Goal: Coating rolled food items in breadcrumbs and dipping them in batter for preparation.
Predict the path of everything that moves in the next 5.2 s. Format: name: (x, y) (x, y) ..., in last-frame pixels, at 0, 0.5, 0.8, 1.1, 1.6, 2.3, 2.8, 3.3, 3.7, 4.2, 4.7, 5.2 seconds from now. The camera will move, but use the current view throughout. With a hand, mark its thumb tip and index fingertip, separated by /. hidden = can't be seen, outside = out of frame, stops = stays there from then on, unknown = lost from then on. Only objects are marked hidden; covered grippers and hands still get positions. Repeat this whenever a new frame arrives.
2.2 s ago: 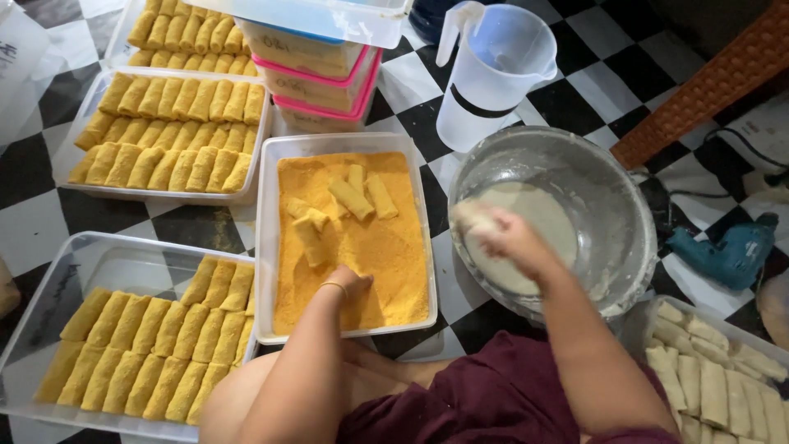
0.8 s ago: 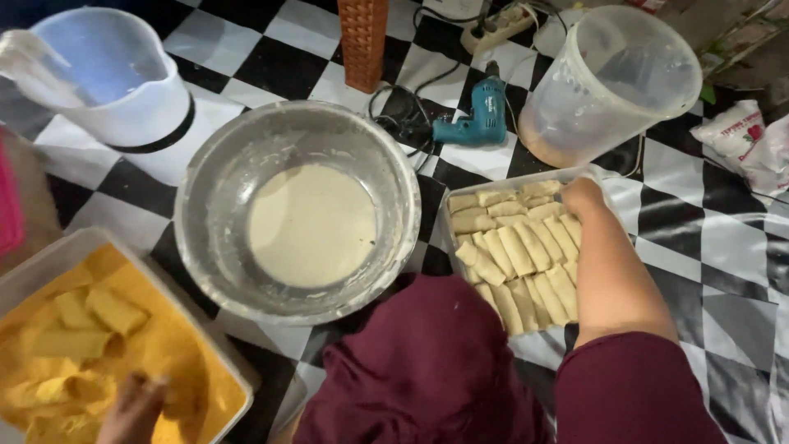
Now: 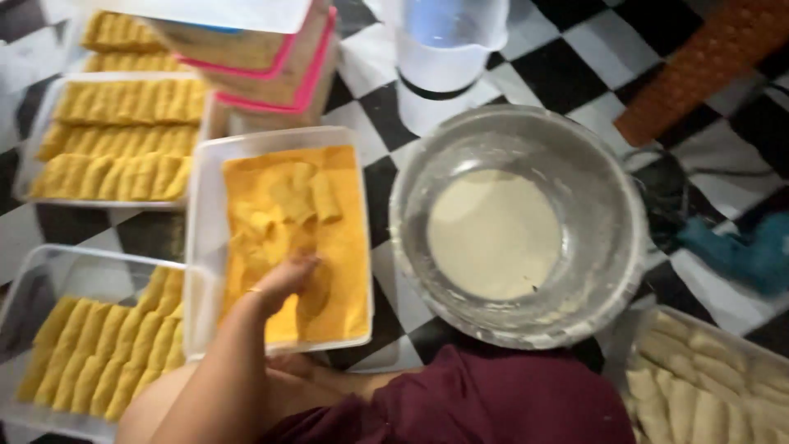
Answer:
food roll: (314, 291) (317, 282) (251, 216) (255, 186) stops
bunch of pale rolls: hidden hidden hidden (747, 265) (490, 222) stops
bunch of pale rolls: hidden hidden hidden hidden hidden (714, 332) (732, 322) (764, 313) (578, 203) (544, 180) stops
left hand: (321, 260)/(320, 259) (322, 300)/(317, 271) (217, 218)/(198, 220) (222, 230)/(205, 229) (264, 229)/(244, 221) (271, 231)/(256, 223) (300, 243)/(287, 234) (310, 241)/(302, 228) (310, 243)/(303, 229) (316, 240)/(311, 225) (317, 243)/(312, 230) (324, 245)/(318, 233)

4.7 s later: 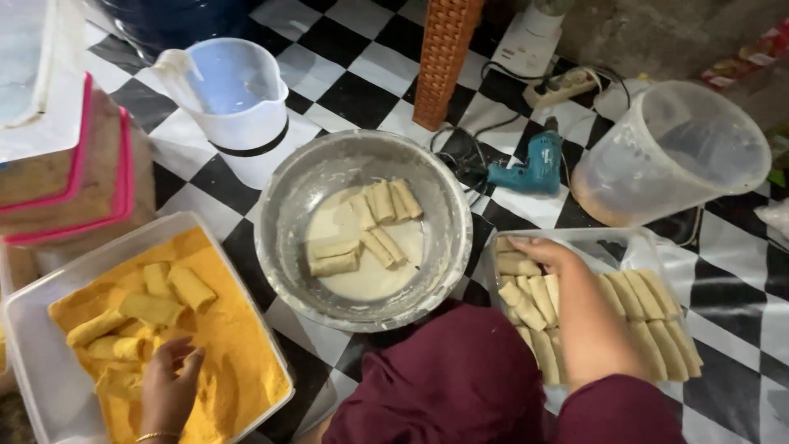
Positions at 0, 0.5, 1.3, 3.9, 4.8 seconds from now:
bunch of pale rolls: (515, 255) (515, 250) (535, 216) (325, 199) (325, 199)
left hand: (200, 355)/(189, 345) (206, 353)/(197, 345) (218, 354)/(212, 340) (209, 367)/(208, 348) (165, 429)/(253, 400)
right hand: (511, 239)/(515, 250) (514, 255)/(524, 244) (537, 234)/(542, 197) (623, 282)/(618, 240) (278, 412)/(266, 407)

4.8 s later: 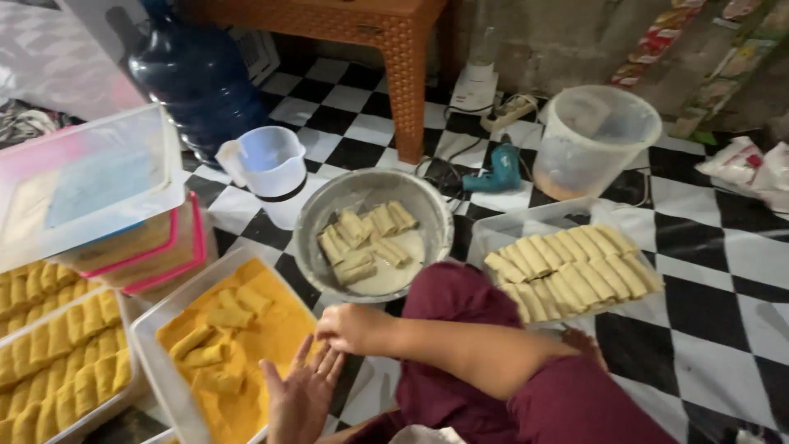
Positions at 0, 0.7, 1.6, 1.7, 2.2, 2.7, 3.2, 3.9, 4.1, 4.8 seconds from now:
food roll: hidden hidden (354, 266) (361, 257) (349, 227) (303, 341) (308, 341) (271, 326) (226, 325) (226, 325)
food roll: hidden hidden hidden hidden hidden (352, 233) (370, 238) (359, 219) (358, 216) (276, 332)
left hand: (261, 357)/(314, 338) (327, 386)/(311, 375) (282, 335)/(279, 330) (284, 338)/(282, 330) (310, 353)/(291, 354) (279, 331)/(293, 345) (292, 332)/(285, 341) (277, 330)/(268, 324) (290, 337)/(267, 348) (310, 339)/(286, 330)
right hand: (332, 336)/(324, 335) (584, 118)/(587, 113) (357, 269)/(350, 258) (356, 259)/(348, 251) (333, 219)/(332, 221) (308, 298)/(297, 299) (374, 242)/(376, 232) (355, 214)/(362, 220) (356, 215)/(361, 198) (344, 249)/(343, 244)

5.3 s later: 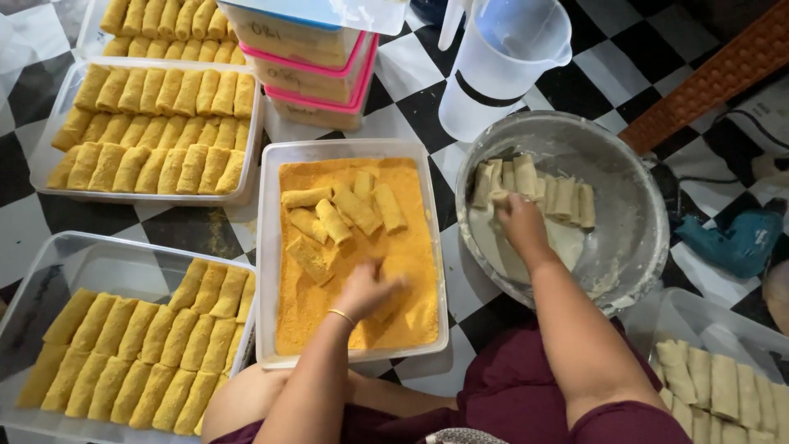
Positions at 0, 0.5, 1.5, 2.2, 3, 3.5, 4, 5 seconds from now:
food roll: (394, 284) (397, 177) stops
food roll: (502, 202) (526, 195) (395, 293) (380, 193) stops
food roll: hidden hidden (534, 228) (416, 266) (406, 282) (393, 250) (359, 243) hidden
food roll: hidden hidden (484, 184) (484, 184) (482, 179) (535, 213) (397, 309) (359, 241)
left hand: (395, 290)/(384, 273) (394, 279)/(374, 266) (396, 265)/(391, 260) (390, 255)/(383, 275) (399, 267)/(395, 258) (397, 273)/(386, 251) (407, 302)/(397, 288) (411, 306)/(389, 296)
right hand: (504, 212)/(505, 210) (513, 217)/(533, 182) (533, 236)/(539, 224) (441, 259)/(432, 246) (480, 189)/(489, 178) (541, 198)/(529, 200) (463, 212)/(456, 202) (504, 179)/(502, 179)

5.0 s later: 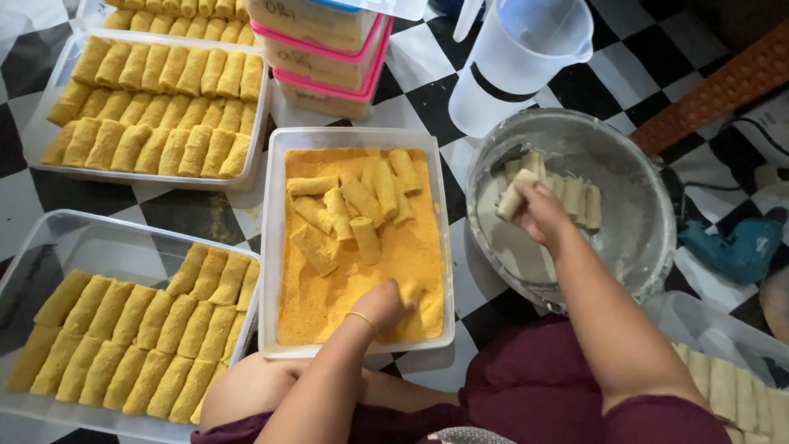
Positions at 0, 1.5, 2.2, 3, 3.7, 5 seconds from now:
food roll: (515, 195) (295, 222) stops
food roll: hidden (414, 308) (410, 304) (351, 214) hidden hidden
food roll: hidden (533, 180) (533, 243) (515, 235) (322, 243) (322, 243)
food roll: hidden hidden (514, 196) (514, 196) (504, 194) (415, 289)
left hand: (418, 310)/(394, 299) (416, 296)/(389, 284) (411, 327)/(393, 305) (388, 295)/(362, 283) (413, 281)/(394, 266) (421, 299)/(404, 283)
right hand: (518, 186)/(515, 185) (525, 183)/(533, 174) (535, 251)/(540, 238) (509, 245)/(510, 206) (500, 204)/(512, 190) (529, 188)/(533, 180)

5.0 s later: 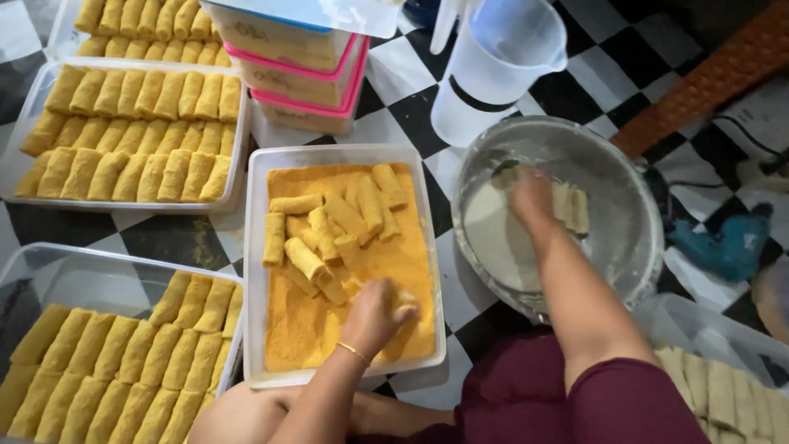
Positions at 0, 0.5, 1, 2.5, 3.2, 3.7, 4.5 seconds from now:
food roll: (402, 300) (406, 304) (406, 298) (335, 177) stops
food roll: (509, 181) (497, 207) (502, 247) (399, 327) (326, 208) (285, 189) (285, 189)
food roll: hidden hidden (517, 187) (508, 188) (542, 207) (403, 317) (407, 301)
left hand: (409, 309)/(391, 293) (403, 281)/(409, 288) (409, 315)/(400, 291) (403, 282)/(407, 286) (392, 301)/(384, 270) (415, 327)/(396, 298) (408, 323)/(400, 298)
right hand: (513, 189)/(517, 180) (504, 217)/(503, 198) (507, 239)/(491, 232) (508, 200)/(516, 181) (529, 215)/(554, 184) (498, 209)/(495, 199) (531, 197)/(531, 195)

